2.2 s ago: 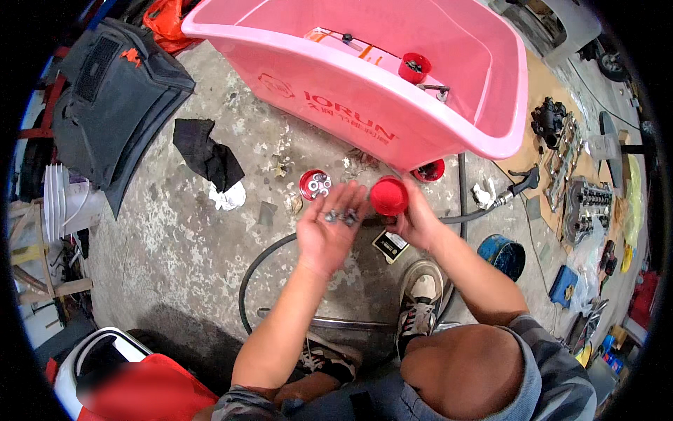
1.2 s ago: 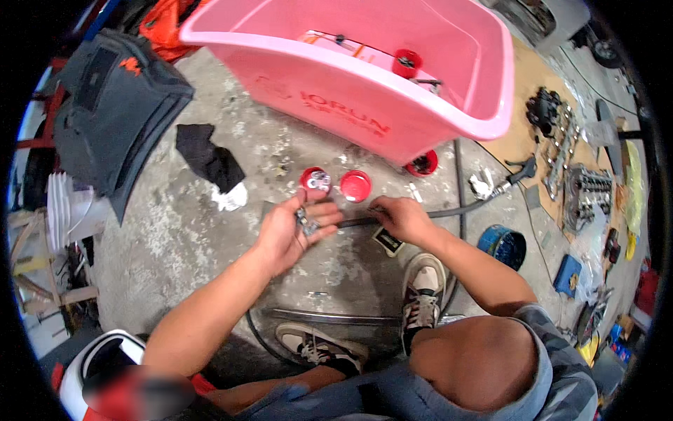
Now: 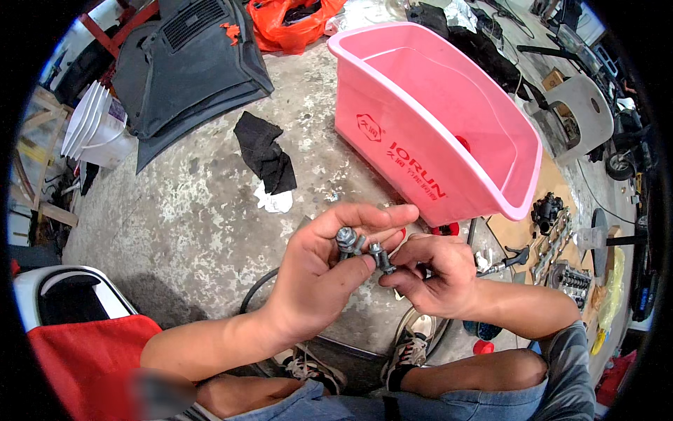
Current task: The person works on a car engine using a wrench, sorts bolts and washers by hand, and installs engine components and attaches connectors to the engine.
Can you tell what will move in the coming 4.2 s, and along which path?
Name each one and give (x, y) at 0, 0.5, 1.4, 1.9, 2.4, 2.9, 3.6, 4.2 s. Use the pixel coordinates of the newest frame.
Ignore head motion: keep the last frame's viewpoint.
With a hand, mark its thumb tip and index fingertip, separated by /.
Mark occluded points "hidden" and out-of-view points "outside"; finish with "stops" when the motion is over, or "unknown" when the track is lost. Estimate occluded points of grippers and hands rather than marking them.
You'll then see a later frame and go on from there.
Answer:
handful of small silver bolts: (354, 244) (350, 255) (343, 256) (338, 252) (342, 255) (351, 256) (346, 253) (350, 256)
silver flange bolt: (382, 259) (374, 262) (366, 259) (358, 249) hidden hidden hidden hidden
left hand: (377, 259)/(387, 214) (375, 269)/(392, 226) (322, 226)/(369, 199) (318, 221)/(359, 205) (327, 224)/(364, 207) (337, 227)/(369, 205) (333, 228)/(371, 206) (341, 227)/(374, 210)
right hand: (380, 282)/(397, 261) (373, 281)/(389, 265) (372, 273)/(388, 261) (389, 245)/(378, 220) (378, 243)/(376, 235) (365, 245)/(365, 235) (367, 265)/(354, 236) (372, 252)/(368, 236)

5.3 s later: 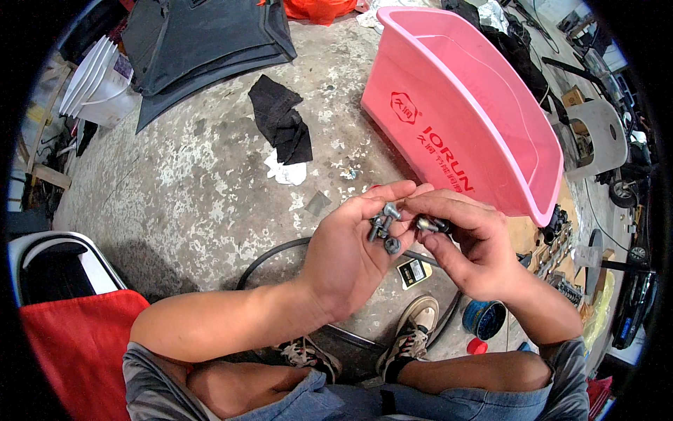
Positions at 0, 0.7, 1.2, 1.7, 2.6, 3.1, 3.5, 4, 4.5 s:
handful of small silver bolts: (384, 229) (387, 244) (381, 228) (381, 229) (381, 230) (382, 230) (383, 230) (376, 225) (347, 234)
silver flange bolt: (391, 210) (407, 218) (430, 227) (428, 228) (425, 229) (425, 229) (426, 229) (419, 223) (364, 218)
silver flange bolt: hidden (442, 219) (437, 241) (434, 241) (428, 240) (428, 240) (428, 240) (431, 237) hidden
left hand: (377, 199)/(409, 186) (393, 203)/(411, 200) (426, 233)/(427, 221) unknown
right hand: (432, 236)/(416, 209) (444, 221)/(430, 217) (426, 266)/(444, 238) unknown

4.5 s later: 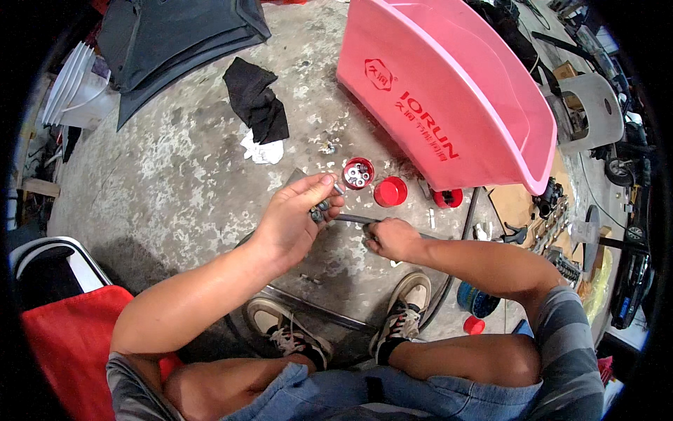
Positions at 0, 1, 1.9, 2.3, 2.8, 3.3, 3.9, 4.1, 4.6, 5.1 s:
handful of small silver bolts: (320, 209) (348, 212) (356, 211) (353, 214) (346, 199) (339, 183) (332, 178) (332, 178) (332, 180) hidden
silver flange bolt: (338, 191) (344, 188) (354, 185) hidden hidden hidden hidden hidden hidden (381, 196)
silver flange bolt: hidden hidden (356, 203) (383, 186) (380, 189) (396, 189) (389, 187) (388, 187) (388, 191) (391, 198)
left hand: (325, 178)/(336, 180) (340, 171)/(382, 179) (348, 168)/(380, 178) (360, 169)/(371, 172) (355, 172)/(368, 166) (382, 181)/(388, 170) (374, 176)/(384, 168) (374, 177)/(384, 171) (376, 179)/(385, 174) (375, 183)/(382, 183)
right hand: (370, 243)/(377, 236) (373, 220)/(362, 204) (369, 211)/(370, 193) (386, 197)/(402, 179) (380, 207)/(397, 197) (390, 203)/(396, 196) (387, 200)/(392, 204) (384, 203)/(390, 205) (384, 206)/(391, 209) (390, 211)/(393, 209)

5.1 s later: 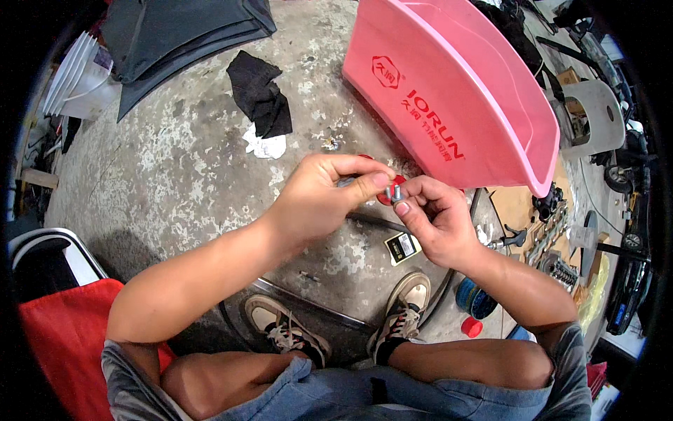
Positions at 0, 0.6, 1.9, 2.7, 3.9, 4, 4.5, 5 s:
handful of small silver bolts: hidden hidden (347, 203) hidden hidden (341, 190) hidden hidden
silver flange bolt: (388, 193) hidden (370, 186) hidden (379, 179) (367, 168) (389, 179) (413, 186)
silver flange bolt: (397, 195) (401, 211) (382, 197) (386, 193) (388, 187) (390, 184) (409, 209) hidden
left hand: (382, 180)/(389, 180) (334, 220)/(333, 222) (362, 160)/(381, 175) (372, 170)/(390, 178) (365, 153)/(390, 168) (353, 147)/(376, 161) (377, 178)/(389, 178) (374, 160)/(381, 166)
right hand: (396, 208)/(399, 206) (404, 220)/(410, 220) (386, 212)/(390, 217) (403, 193)/(382, 210) (406, 182)/(384, 203) (398, 180)/(389, 197) (402, 178)/(393, 190) (417, 178)/(397, 178)

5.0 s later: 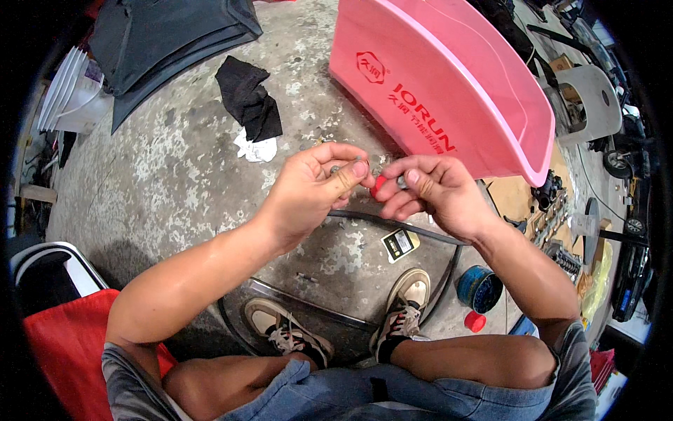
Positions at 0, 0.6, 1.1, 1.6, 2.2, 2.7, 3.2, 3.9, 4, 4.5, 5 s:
handful of small silver bolts: hidden hidden (343, 184) (342, 188) (340, 193) (337, 197) (337, 197) (336, 200) (334, 201) (344, 206) (347, 206)
silver flange bolt: (402, 182) (394, 171) (397, 176) (392, 182) (385, 191) (381, 194) (381, 196) (382, 197) (378, 198) (382, 195) (360, 203)
left hand: (358, 158)/(367, 164) (371, 164)/(389, 172) (371, 168)/(378, 179) (375, 181)/(378, 190) (368, 188)/(370, 195) (365, 190)/(367, 198) (366, 192)/(373, 198) (364, 194)/(371, 198) (361, 195)/(369, 201) (339, 172)/(366, 174) (343, 177)/(361, 171)
right hand: (405, 174)/(385, 175) (409, 161)/(399, 158) (405, 171)/(400, 167) (401, 177)/(398, 174) (396, 186)/(392, 185) (391, 188)/(388, 186) unknown

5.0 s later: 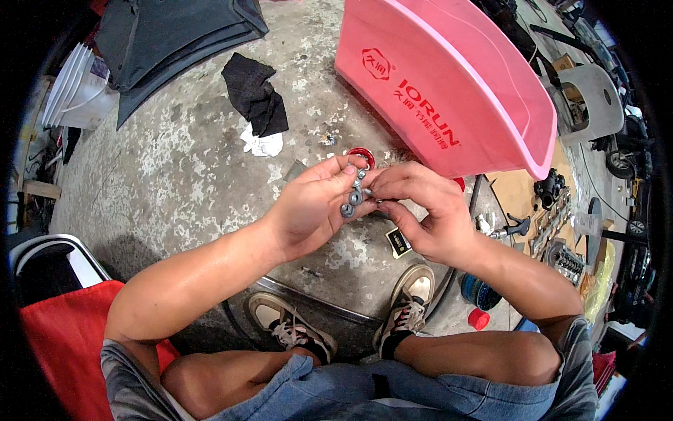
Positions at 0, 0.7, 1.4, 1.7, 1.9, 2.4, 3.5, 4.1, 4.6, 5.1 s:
handful of small silver bolts: (353, 197) (363, 207) hidden hidden hidden hidden (402, 165) stops
dark bolts with brass washers: hidden hidden (437, 217) (424, 222) (416, 225) hidden (419, 186) (422, 195) stops
left hand: (350, 167)/(368, 162) (364, 178)/(376, 173) (399, 165)/(399, 166) (397, 178)/(398, 177) (399, 180)/(402, 178) (399, 189)/(409, 184) (396, 207)/(403, 178) (403, 210)/(407, 177) (395, 207)/(405, 188) (396, 204)/(406, 177)
right hand: (388, 205)/(381, 193) (380, 209)/(372, 181) (439, 199)/(431, 205) (420, 225)/(408, 222) (417, 229)/(406, 220) (405, 236)/(398, 232) (423, 188)/(419, 175) (429, 199)/(430, 184) (427, 201)/(430, 188) (423, 200)/(428, 189)

